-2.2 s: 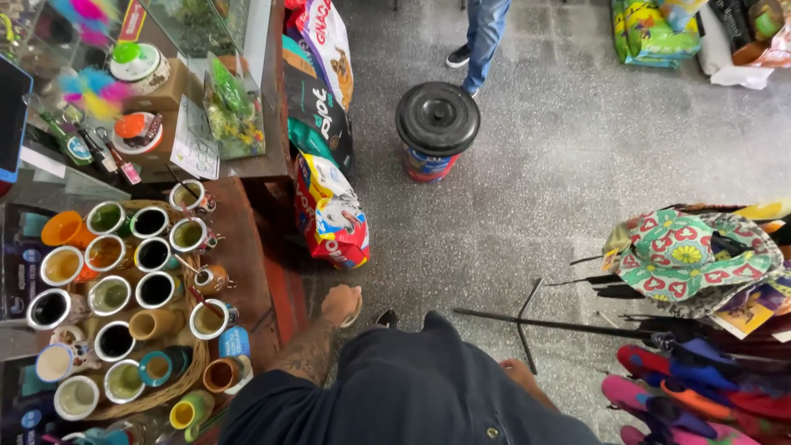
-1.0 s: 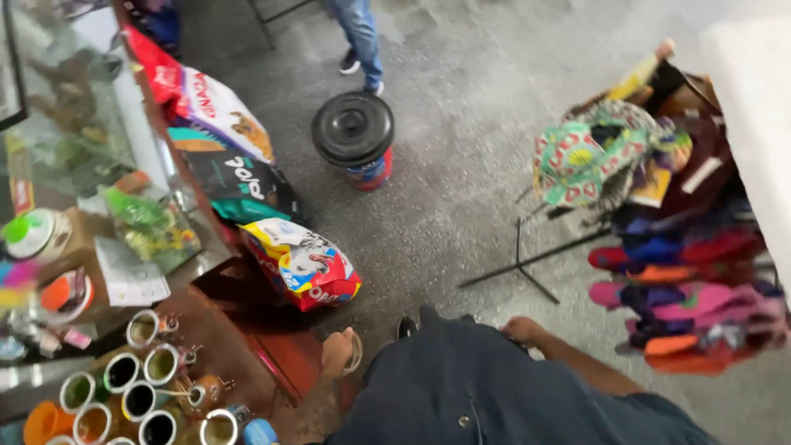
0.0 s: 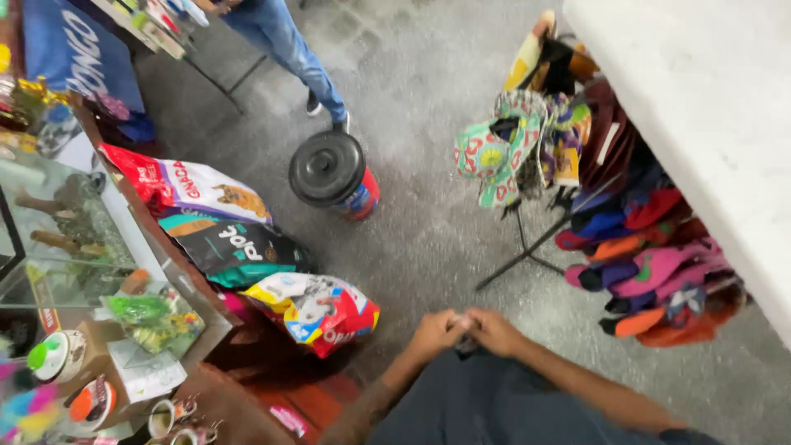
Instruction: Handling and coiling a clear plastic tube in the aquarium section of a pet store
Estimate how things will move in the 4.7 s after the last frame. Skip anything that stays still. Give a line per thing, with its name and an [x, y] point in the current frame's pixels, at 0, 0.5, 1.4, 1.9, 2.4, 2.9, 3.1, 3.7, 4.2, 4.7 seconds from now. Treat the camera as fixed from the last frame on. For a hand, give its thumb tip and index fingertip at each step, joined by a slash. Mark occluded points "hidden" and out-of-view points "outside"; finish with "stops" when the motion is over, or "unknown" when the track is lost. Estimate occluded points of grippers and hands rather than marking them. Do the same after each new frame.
coiled clear plastic tube: [461, 326] [431, 329] [433, 296] [405, 316] [407, 325] [419, 330] [412, 331] [410, 321] [422, 324] [430, 321]
left hand: [471, 322]/[454, 331] [439, 329]/[421, 342] [414, 313]/[410, 289] [360, 305]/[374, 293] [413, 346]/[399, 306] [407, 320]/[411, 336] [400, 321]/[405, 342] [400, 323]/[400, 339] [425, 333]/[419, 356] [433, 328]/[416, 301]
right hand: [462, 325]/[464, 327] [436, 332]/[449, 336] [455, 268]/[466, 295] [422, 300]/[446, 320] [408, 322]/[426, 334] [418, 312]/[437, 328] [411, 314]/[407, 305] [411, 314]/[411, 301] [418, 315]/[420, 311] [430, 320]/[441, 316]

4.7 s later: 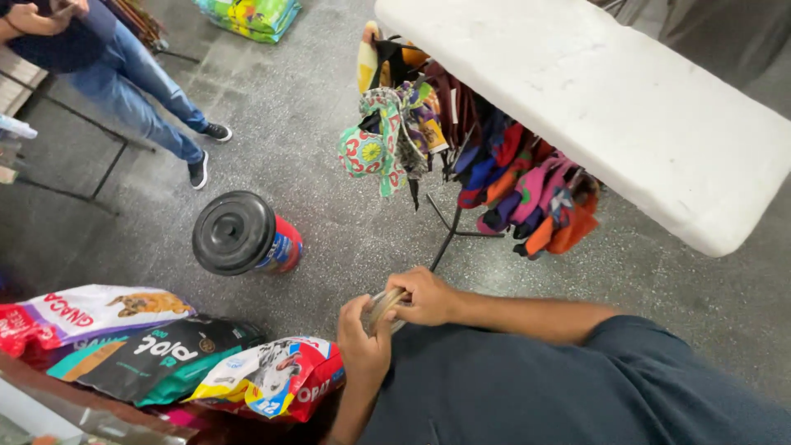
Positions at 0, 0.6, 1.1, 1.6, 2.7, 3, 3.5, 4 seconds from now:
coiled clear plastic tube: [386, 310] [404, 309] [394, 311] [374, 313] [370, 321] [370, 322] [369, 317] [378, 313]
left hand: [390, 314]/[366, 298] [400, 312]/[388, 297] [381, 313]/[384, 306] [353, 316]/[362, 323] [361, 315]/[363, 326] [356, 318]/[360, 330] [373, 316]/[363, 329] [358, 321]/[378, 335]
right hand: [385, 309]/[394, 302] [397, 297]/[398, 289] [388, 298]/[389, 295] [380, 296]/[373, 289] [373, 309]/[364, 304] [381, 301]/[375, 313] [375, 292]/[366, 292] [380, 290]/[362, 286]

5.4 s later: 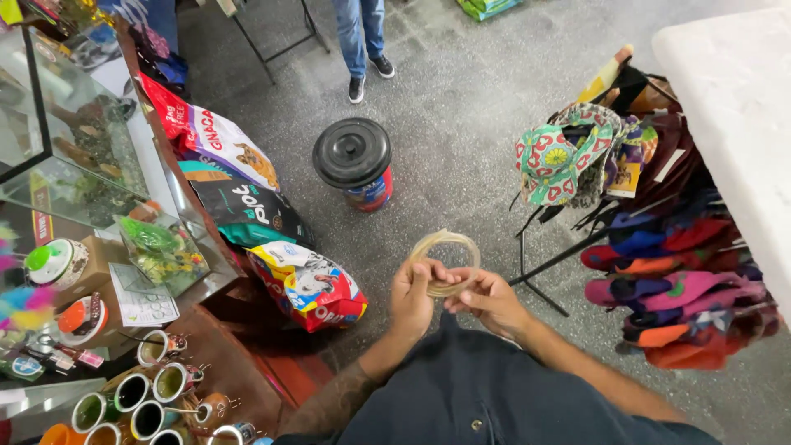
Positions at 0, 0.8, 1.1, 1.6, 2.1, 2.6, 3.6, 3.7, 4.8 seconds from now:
coiled clear plastic tube: [445, 263] [455, 282] [457, 295] [449, 293] [426, 311] [439, 305] [467, 292] [467, 294] [482, 306]
left hand: [416, 262]/[431, 279] [406, 281]/[428, 305] [419, 295]/[428, 321] [460, 304]/[434, 311] [448, 343]/[442, 330] [462, 355]/[461, 318] [488, 313]/[461, 294] [486, 308]/[458, 294] [505, 325]/[476, 305]
right hand: [460, 296]/[449, 274] [443, 302]/[437, 294] [441, 320]/[441, 320] [472, 268]/[465, 245] [410, 326]/[403, 304] [420, 328]/[405, 289] [465, 324]/[441, 250] [463, 316]/[442, 262] [469, 322]/[463, 306]

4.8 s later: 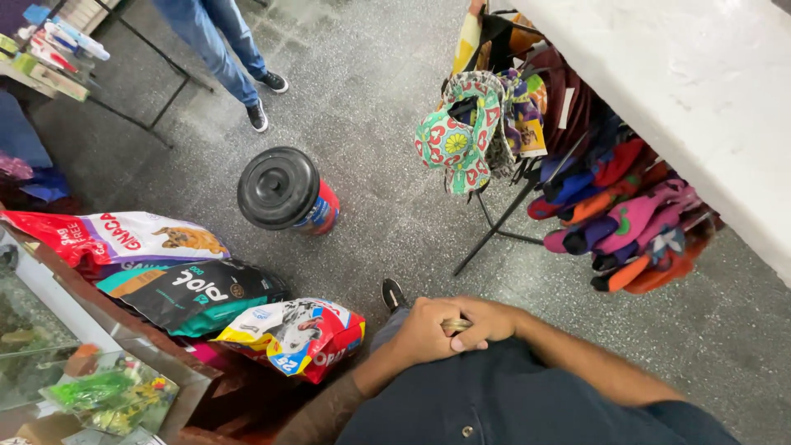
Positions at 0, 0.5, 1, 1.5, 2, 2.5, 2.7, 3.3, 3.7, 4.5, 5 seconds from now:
left hand: [484, 340]/[448, 331] [480, 339]/[448, 333] [480, 341]/[449, 335] [486, 340]/[451, 333] [492, 345]/[454, 331] [492, 348]/[454, 336] [491, 349]/[455, 337] [488, 354]/[450, 341] [488, 349]/[452, 338] [489, 345]/[455, 334] [499, 347]/[464, 334]
right hand: [450, 349]/[439, 330] [450, 347]/[445, 331] [450, 347]/[443, 331] [451, 346]/[452, 332] [451, 345]/[451, 332] [449, 347]/[452, 335] [449, 348]/[451, 336] [448, 353]/[446, 339] [450, 351]/[449, 337] [457, 348]/[455, 335] [455, 345]/[458, 334]

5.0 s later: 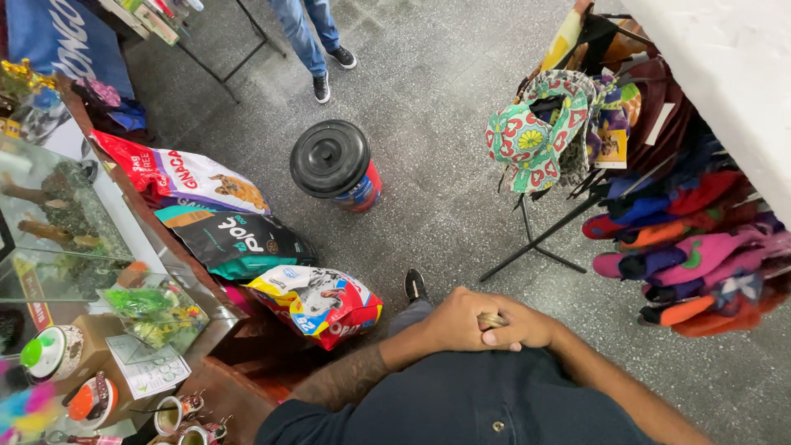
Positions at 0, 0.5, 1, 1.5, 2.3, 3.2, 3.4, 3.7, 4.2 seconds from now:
coiled clear plastic tube: [492, 320] [492, 321] [491, 320] [492, 323] [487, 326] [418, 289] [431, 284] [454, 292] [453, 284]
left hand: [525, 351]/[491, 331] [522, 350]/[488, 331] [522, 352]/[488, 331] [525, 355]/[489, 334] [513, 353]/[479, 332] [419, 313]/[418, 297] [435, 311]/[437, 290] [462, 320]/[440, 301] [469, 313]/[443, 294]
right hand: [479, 341]/[483, 331] [481, 341]/[483, 331] [481, 341]/[484, 331] [482, 344]/[483, 334] [474, 344]/[477, 336] [410, 300]/[415, 302] [422, 296]/[426, 297] [447, 306]/[452, 304] [445, 297]/[440, 293]

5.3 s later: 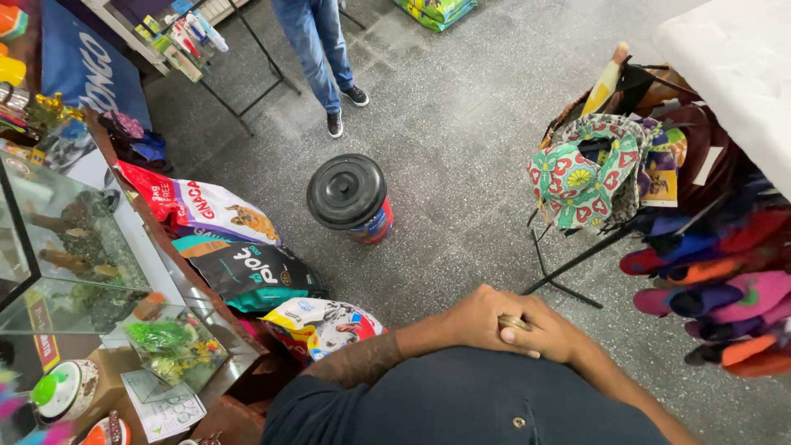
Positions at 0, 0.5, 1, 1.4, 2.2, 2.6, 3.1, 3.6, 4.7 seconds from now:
coiled clear plastic tube: [514, 323] [510, 316] [533, 282] [552, 281] [544, 296] [546, 302] [548, 305] [542, 310] [542, 308]
left hand: [542, 348]/[513, 329] [524, 343]/[510, 314] [521, 328]/[503, 259] [524, 324]/[520, 301] [524, 322]/[509, 290] [523, 325]/[514, 307] [528, 325]/[528, 304] [521, 310]/[517, 303] [524, 307]/[511, 311]
right hand: [501, 333]/[500, 327] [496, 327]/[493, 310] [532, 284]/[510, 263] [543, 291]/[529, 255] [533, 305]/[527, 268] [524, 308]/[531, 269] [527, 313]/[532, 274] stops

